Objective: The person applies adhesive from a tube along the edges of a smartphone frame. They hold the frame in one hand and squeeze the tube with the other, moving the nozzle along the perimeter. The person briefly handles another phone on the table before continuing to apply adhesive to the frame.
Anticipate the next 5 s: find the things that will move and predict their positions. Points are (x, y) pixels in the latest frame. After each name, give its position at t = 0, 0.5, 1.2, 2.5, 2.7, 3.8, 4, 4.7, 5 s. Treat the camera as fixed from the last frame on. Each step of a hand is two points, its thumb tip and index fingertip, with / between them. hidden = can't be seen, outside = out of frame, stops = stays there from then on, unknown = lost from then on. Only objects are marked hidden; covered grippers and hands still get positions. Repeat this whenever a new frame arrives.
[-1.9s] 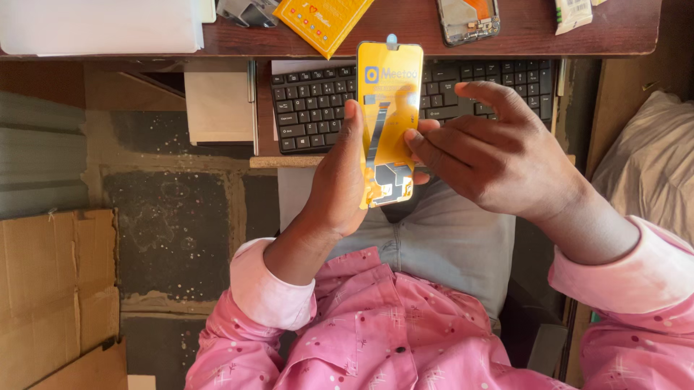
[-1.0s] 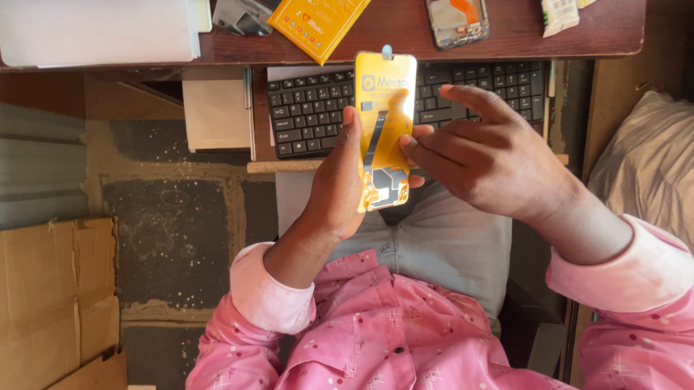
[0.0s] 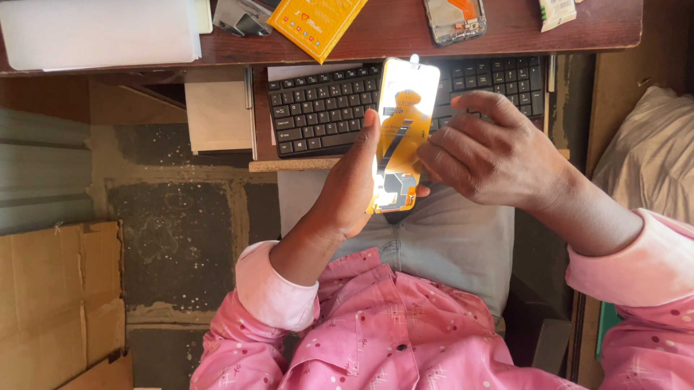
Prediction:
yellow replacement phone screen: (403, 136) (408, 138) (413, 143) (403, 137) (397, 134) (386, 124) (379, 120) outside outside
clear protective film: (406, 126) (415, 115) (439, 99) hidden hidden hidden hidden hidden hidden
left hand: (362, 119)/(417, 127) (369, 118)/(423, 127) (370, 119)/(436, 123) (358, 111)/(431, 120) (348, 108)/(423, 110) (334, 104)/(412, 95) (374, 128)/(404, 99) outside outside
right hand: (437, 158)/(429, 147) (428, 152)/(433, 128) (478, 74)/(496, 72) outside (665, 12)/(660, 7) (505, 142)/(510, 135) (469, 151)/(476, 133) (464, 161)/(470, 144) (463, 165)/(468, 147)

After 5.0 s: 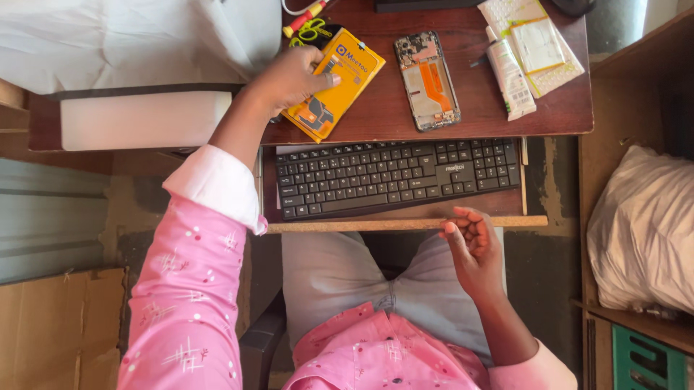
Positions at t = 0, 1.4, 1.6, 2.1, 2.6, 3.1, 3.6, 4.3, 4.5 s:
yellow replacement phone screen: (331, 81) (349, 54) (331, 94) stops
smartphone frame: (427, 80) (427, 80) (427, 80) (427, 80) (404, 89) (414, 158) (431, 232) (399, 264) (397, 266)
left hand: (337, 81)/(333, 69) (346, 90)/(309, 40) (373, 91)/(336, 42) (456, 103)/(409, 57) (418, 103)/(384, 72) (374, 199)/(423, 178) (384, 253)/(419, 204) (361, 252)/(409, 206) (359, 251)/(407, 207)
right hand: (450, 227)/(456, 210) (434, 234)/(443, 213) (435, 235)/(447, 214) (442, 231)/(456, 209) (558, 381)/(555, 375) (487, 223)/(499, 189) (458, 223)/(452, 205) (425, 255)/(419, 233) (422, 256)/(417, 235)

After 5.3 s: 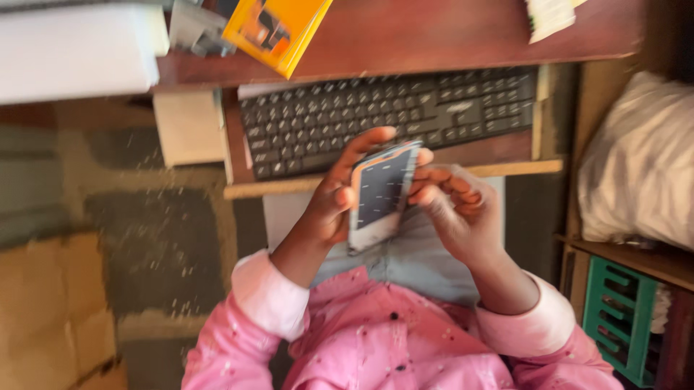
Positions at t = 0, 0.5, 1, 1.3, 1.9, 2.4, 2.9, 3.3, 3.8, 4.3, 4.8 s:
smartphone frame: (382, 197) (373, 187) (371, 187) (379, 199) (387, 209) (380, 209) stops
adhesive tube: (550, 16) outside (455, 109) (427, 120) (446, 144) (434, 138) (428, 148) stops
small white tube cap: hidden outside (439, 61) (428, 68) (468, 104) (444, 84) (442, 94) (443, 91) (445, 95) (445, 89) (441, 85)
left hand: (343, 195)/(388, 128) (335, 171)/(379, 108) (336, 168)/(398, 126) (357, 187)/(414, 136) (372, 200)/(427, 164) (376, 203)/(428, 164) (386, 205)/(425, 164) (387, 203)/(425, 162) stops
right hand: (430, 187)/(421, 171) (535, 16)/outside (481, 121)/(465, 122) (433, 158)/(426, 149) (429, 168)/(417, 160) (454, 159)/(439, 139) (437, 93)/(437, 96) (437, 86)/(426, 90) (445, 90)/(425, 83) (450, 83)/(428, 85) (441, 87)/(433, 91)

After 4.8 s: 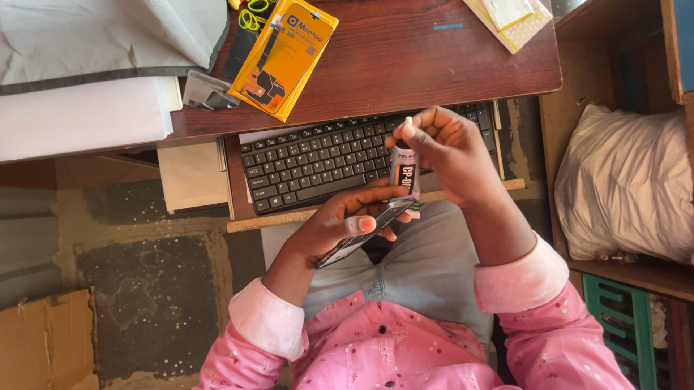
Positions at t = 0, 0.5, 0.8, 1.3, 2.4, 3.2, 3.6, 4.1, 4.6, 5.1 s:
smartphone frame: (364, 233) (367, 233) (368, 237) (366, 232) (369, 246) (366, 241) (378, 238) (385, 244) (370, 235) (376, 240)
adhesive tube: (404, 175) (407, 175) (412, 177) (406, 173) (413, 184) (402, 172) (400, 167) (435, 169) (475, 184) (484, 199)
small white tube cap: (408, 126) (416, 130) (422, 127) (406, 128) (476, 74) (436, 14) (436, 14) (436, 14) hidden hidden
left hand: (369, 220)/(405, 190) (375, 221)/(407, 190) (377, 225)/(410, 191) (375, 222)/(408, 191) (387, 238)/(415, 203) (370, 231)/(410, 196) (365, 230)/(409, 190) (380, 237)/(411, 183) (335, 221)/(374, 161) (341, 228)/(378, 166)
right hand: (409, 127)/(403, 131) (407, 126)/(397, 134) (421, 118)/(395, 123) (415, 118)/(410, 129) (477, 78)/(460, 81) (472, 48)/(476, 45) (428, 213)/(409, 189) (471, 186)/(453, 165) (493, 185)/(476, 181) (480, 191)/(473, 175)

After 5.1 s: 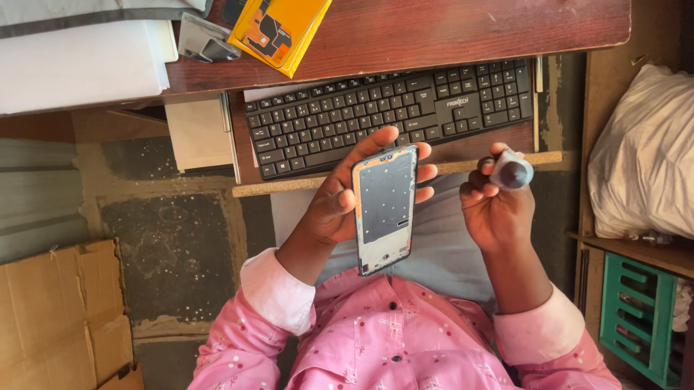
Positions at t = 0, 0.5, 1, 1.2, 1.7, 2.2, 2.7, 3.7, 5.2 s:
adhesive tube: (510, 172) (501, 172) (470, 198) (469, 196) stops
left hand: (347, 196)/(392, 130) (355, 205)/(394, 138) (355, 212)/(405, 143) stops
right hand: (507, 163)/(499, 146) (522, 186)/(514, 168) (486, 214)/(488, 188) (486, 208)/(488, 186) (484, 206)/(486, 183) (485, 206)/(489, 182) (488, 202)/(487, 182) (487, 204)/(490, 180) (482, 201)/(495, 188)

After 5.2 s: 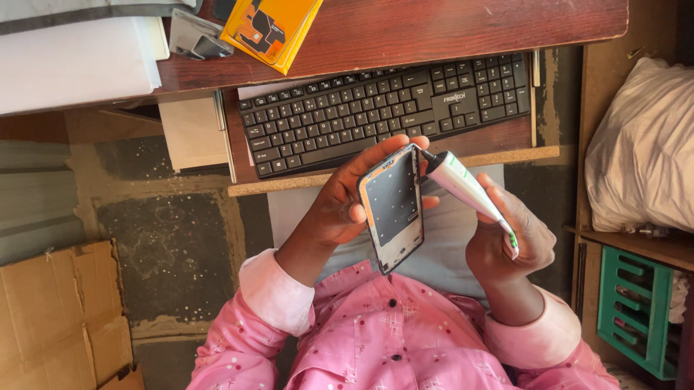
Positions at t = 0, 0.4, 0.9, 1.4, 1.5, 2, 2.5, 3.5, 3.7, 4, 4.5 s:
smartphone frame: (391, 208) (391, 207) (390, 206) (389, 203) (390, 203) (390, 203) (390, 202) (386, 198) stops
adhesive tube: (467, 191) (466, 191) (460, 196) (454, 198) (455, 198) (458, 198) (454, 199) stops
left hand: (359, 210)/(402, 137) (358, 211)/(401, 136) (359, 215)/(395, 134) (358, 214)/(388, 129) (358, 215)/(389, 131) (360, 215)/(391, 132) (358, 214)/(389, 131) (356, 210)/(384, 127) (355, 208)/(383, 127) (353, 205)/(381, 125) (349, 206)/(376, 122)
right hand: (482, 198)/(495, 185) (480, 199)/(493, 188) (483, 202)/(487, 193) (478, 208)/(480, 196) (481, 207)/(482, 196) (478, 206)/(484, 196) (477, 209)/(480, 196) (474, 210)/(476, 199) stops

